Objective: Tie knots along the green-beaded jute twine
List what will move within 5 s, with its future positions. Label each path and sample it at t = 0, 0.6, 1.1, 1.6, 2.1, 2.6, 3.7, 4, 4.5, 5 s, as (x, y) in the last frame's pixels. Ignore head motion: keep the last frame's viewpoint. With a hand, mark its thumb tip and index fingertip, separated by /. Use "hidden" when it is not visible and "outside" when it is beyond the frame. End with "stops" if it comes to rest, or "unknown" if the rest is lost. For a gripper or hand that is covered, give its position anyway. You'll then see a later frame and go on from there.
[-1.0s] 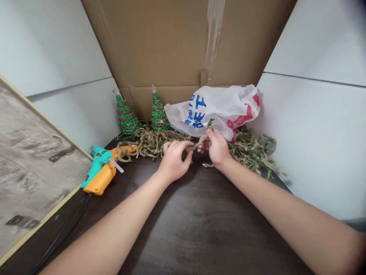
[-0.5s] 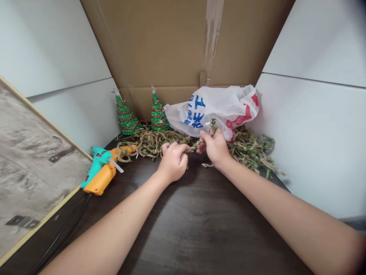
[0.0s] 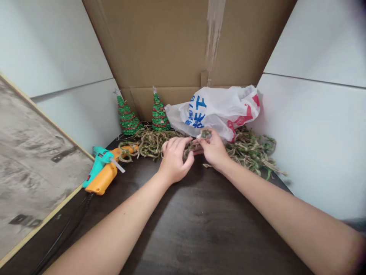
green-beaded jute twine: (193, 145) (196, 144) (196, 150) (192, 151) (188, 152) stops
left hand: (189, 152)/(192, 140) (186, 149)/(192, 146) (191, 148)/(193, 146) (186, 147)/(188, 147) (181, 144)/(183, 145) (184, 144)/(187, 144) (184, 146)/(187, 147) (186, 147)/(190, 148) (186, 150)/(188, 151) (187, 147)/(189, 147)
right hand: (194, 135)/(201, 132) (208, 123)/(205, 135) (197, 138)/(185, 142) (189, 143)/(181, 142) (185, 146)/(186, 146) (190, 144)/(187, 145) (189, 150)/(188, 150) (191, 150)/(192, 151) (190, 152)/(192, 152) (190, 149)/(192, 149)

